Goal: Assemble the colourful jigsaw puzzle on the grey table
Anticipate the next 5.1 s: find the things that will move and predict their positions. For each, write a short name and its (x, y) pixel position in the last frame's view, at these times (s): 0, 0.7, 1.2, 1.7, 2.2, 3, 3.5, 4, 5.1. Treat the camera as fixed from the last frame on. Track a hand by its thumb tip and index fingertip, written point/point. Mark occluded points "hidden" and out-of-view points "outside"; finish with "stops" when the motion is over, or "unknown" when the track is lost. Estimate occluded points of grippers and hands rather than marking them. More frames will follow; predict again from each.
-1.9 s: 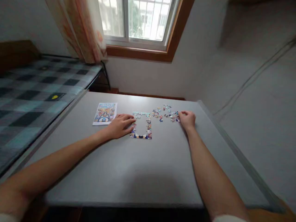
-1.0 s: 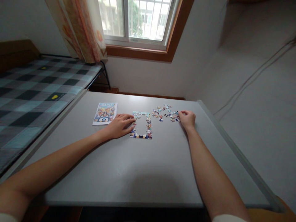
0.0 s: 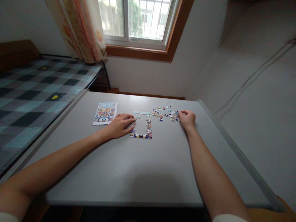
light blue jigsaw piece: (170, 111) (170, 111) (170, 111) (170, 111) (170, 111) (168, 110) (164, 107) (146, 114) (146, 114)
right hand: (179, 112)/(179, 114) (179, 112)/(179, 113) (179, 112)/(179, 113) (179, 112)/(179, 113) (168, 112)/(169, 110) (168, 112)/(168, 110) (165, 110)/(164, 108) (146, 116)/(146, 115) (146, 116)/(145, 115)

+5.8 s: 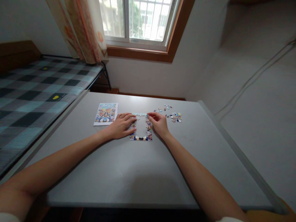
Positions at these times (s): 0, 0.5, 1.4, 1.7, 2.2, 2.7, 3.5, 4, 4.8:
right hand: (148, 116)/(146, 115) (148, 116)/(147, 116) (149, 116)/(148, 114) (152, 114)/(152, 111) (148, 117)/(147, 117) (149, 117)/(148, 117) (148, 117)/(149, 118) (147, 117)/(147, 117) (146, 119)/(144, 118)

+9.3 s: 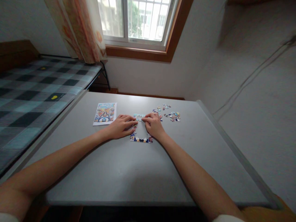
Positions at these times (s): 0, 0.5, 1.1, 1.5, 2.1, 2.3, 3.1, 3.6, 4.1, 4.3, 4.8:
right hand: (146, 120)/(140, 121) (145, 121)/(140, 123) (145, 121)/(139, 123) (146, 120)/(140, 121) (145, 121)/(139, 123) (145, 121)/(140, 123) (152, 117)/(146, 116) (150, 118)/(145, 119) stops

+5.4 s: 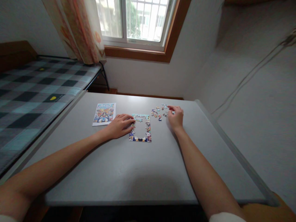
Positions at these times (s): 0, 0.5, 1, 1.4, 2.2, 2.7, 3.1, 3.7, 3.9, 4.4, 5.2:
right hand: (171, 111)/(166, 107) (166, 114)/(162, 111) (170, 113)/(171, 103) (171, 112)/(171, 103) (173, 114)/(175, 112) (174, 114)/(175, 113) (174, 115)/(176, 115) (181, 113)/(180, 112) (179, 113)/(179, 113) (173, 115)/(176, 115) (178, 113)/(179, 114)

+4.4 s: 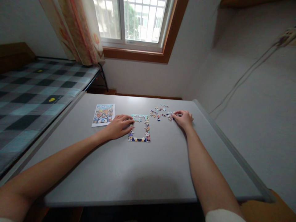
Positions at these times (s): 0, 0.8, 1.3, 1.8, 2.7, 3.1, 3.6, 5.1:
right hand: (172, 115)/(174, 115) (176, 113)/(178, 114) (166, 115)/(166, 107) (162, 115)/(162, 112) (166, 112)/(165, 111) (170, 113)/(167, 111) (166, 114)/(164, 113) (184, 115)/(180, 109)

